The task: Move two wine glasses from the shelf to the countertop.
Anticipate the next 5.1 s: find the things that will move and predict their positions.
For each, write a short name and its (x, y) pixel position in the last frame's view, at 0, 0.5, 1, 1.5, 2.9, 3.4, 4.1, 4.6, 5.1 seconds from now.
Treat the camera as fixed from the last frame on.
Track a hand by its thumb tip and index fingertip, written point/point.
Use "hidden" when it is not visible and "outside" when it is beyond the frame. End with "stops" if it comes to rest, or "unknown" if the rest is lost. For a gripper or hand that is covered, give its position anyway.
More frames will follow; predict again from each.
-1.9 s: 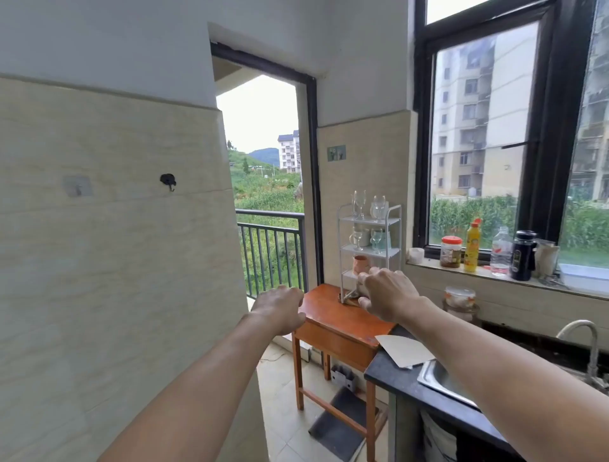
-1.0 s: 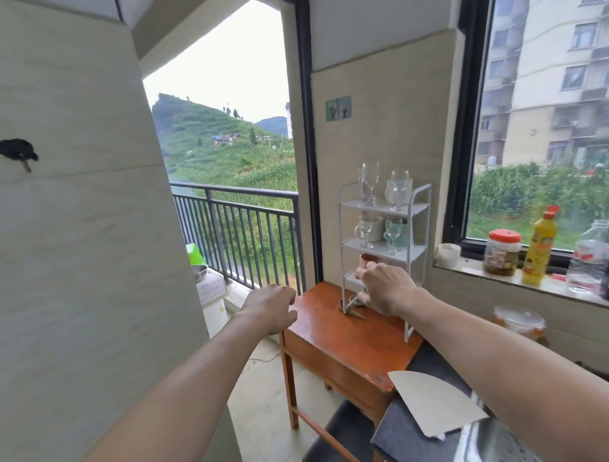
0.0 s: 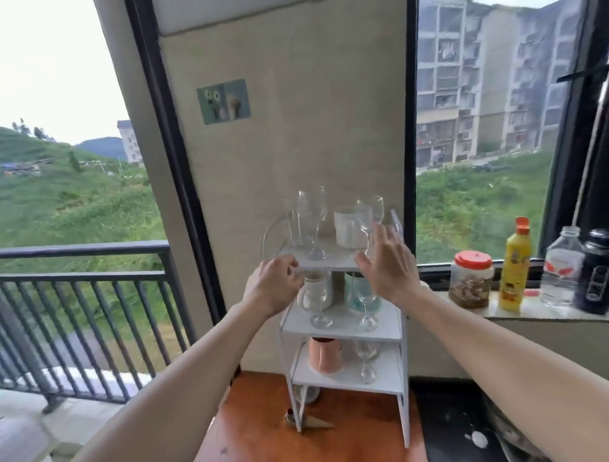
large wine glass: (313, 219) (313, 218) (312, 228) (435, 330) hidden hidden hidden hidden hidden
small wine glass: (369, 223) (372, 224) (382, 239) (575, 374) hidden hidden hidden hidden hidden
left hand: (300, 274)/(297, 267) (323, 245)/(311, 223) (323, 241)/(323, 248) (461, 359)/(465, 358) unknown
right hand: (359, 252)/(372, 225) (359, 230)/(375, 219) (366, 248)/(378, 233) (533, 371)/(548, 355) unknown

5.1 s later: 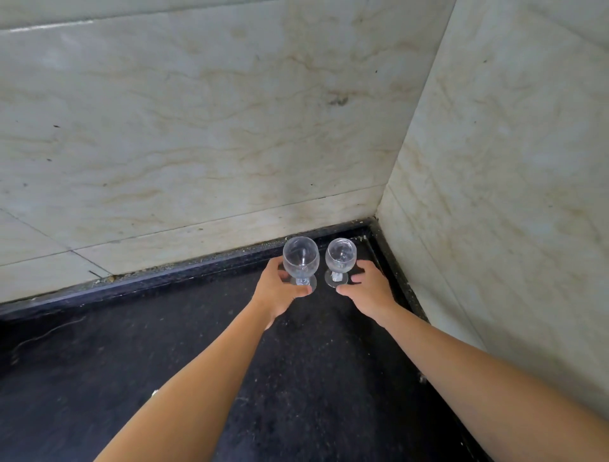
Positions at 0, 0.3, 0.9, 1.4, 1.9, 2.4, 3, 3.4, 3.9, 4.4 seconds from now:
left hand: (311, 290)/(294, 264) (233, 368)/(229, 351) outside unknown
right hand: (336, 290)/(352, 265) (302, 343)/(303, 328) outside unknown

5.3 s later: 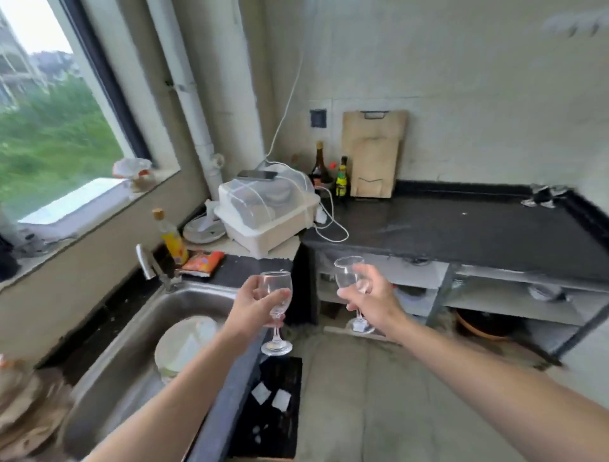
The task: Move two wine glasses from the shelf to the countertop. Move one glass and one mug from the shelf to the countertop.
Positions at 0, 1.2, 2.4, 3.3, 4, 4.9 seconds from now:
small wine glass: (276, 307) (525, 196) (540, 198) stops
small wine glass: (353, 289) outside (568, 201) stops
left hand: (288, 295)/(277, 287) (545, 185)/(535, 182) (554, 195)/(542, 187) (501, 199)/(496, 200) (405, 265)/(393, 267) outside
right hand: (338, 290)/(348, 268) (600, 193)/outside (563, 201)/(571, 194) (523, 203)/(519, 205) (421, 243)/(405, 243) outside

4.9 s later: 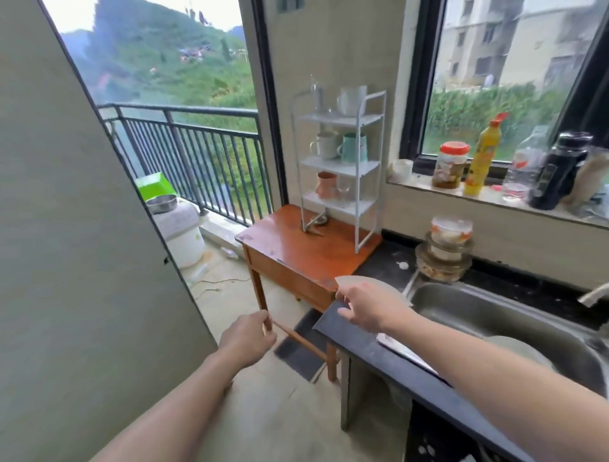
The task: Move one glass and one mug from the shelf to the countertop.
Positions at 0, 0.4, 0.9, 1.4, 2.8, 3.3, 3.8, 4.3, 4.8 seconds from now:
tall clear glass with handle: (321, 95) (321, 95) (321, 95) (321, 95) (339, 173) (475, 333) outside hidden hidden
white mug with printed characters: (352, 100) (352, 100) (352, 100) (349, 98) (368, 180) (563, 399) hidden hidden hidden
left hand: (276, 330)/(272, 327) (244, 234)/(243, 235) (281, 155)/(280, 155) (310, 92)/(310, 92) (328, 153)/(315, 157) (482, 297)/(455, 291) outside unknown
right hand: (337, 307)/(338, 299) (293, 219)/(297, 212) (314, 129)/(319, 122) (340, 97)/(345, 105) (374, 172)/(362, 177) (591, 421)/(556, 411) unknown

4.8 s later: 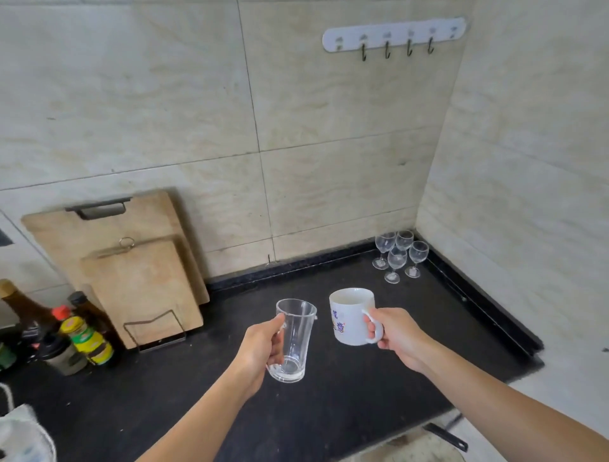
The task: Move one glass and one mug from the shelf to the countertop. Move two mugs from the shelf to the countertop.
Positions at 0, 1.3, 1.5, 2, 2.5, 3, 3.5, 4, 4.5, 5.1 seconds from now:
tall clear glass with handle: (292, 340) (329, 259) stops
white mug with printed characters: (353, 316) (351, 255) (351, 256) stops
left hand: (282, 316)/(277, 341) (331, 257)/(334, 262) (327, 259)/(331, 265) (298, 294)/(301, 300) outside unknown
right hand: (372, 317)/(364, 324) (360, 262)/(355, 268) (360, 265)/(357, 267) (333, 286)/(331, 290) (228, 435)/(219, 429) unknown

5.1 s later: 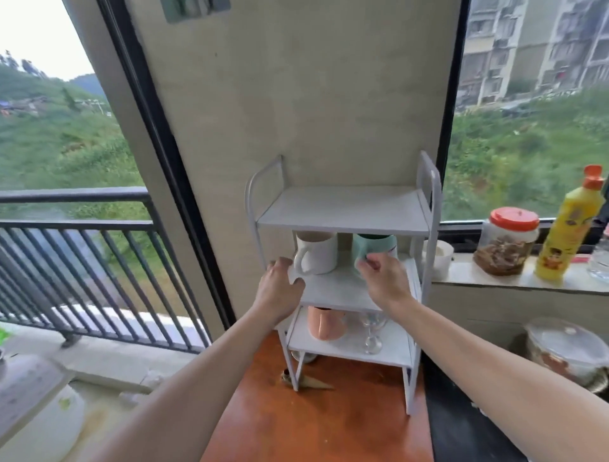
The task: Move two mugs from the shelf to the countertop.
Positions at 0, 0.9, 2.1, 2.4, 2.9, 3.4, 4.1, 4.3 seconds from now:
plain white mug: (316, 251) (297, 285) hidden hidden hidden hidden hidden hidden
mint green mug: (374, 252) (367, 294) hidden hidden hidden hidden hidden hidden
left hand: (299, 279)/(290, 261) (280, 288)/(280, 304) unknown
right hand: (359, 259)/(366, 277) (383, 297)/(378, 320) unknown

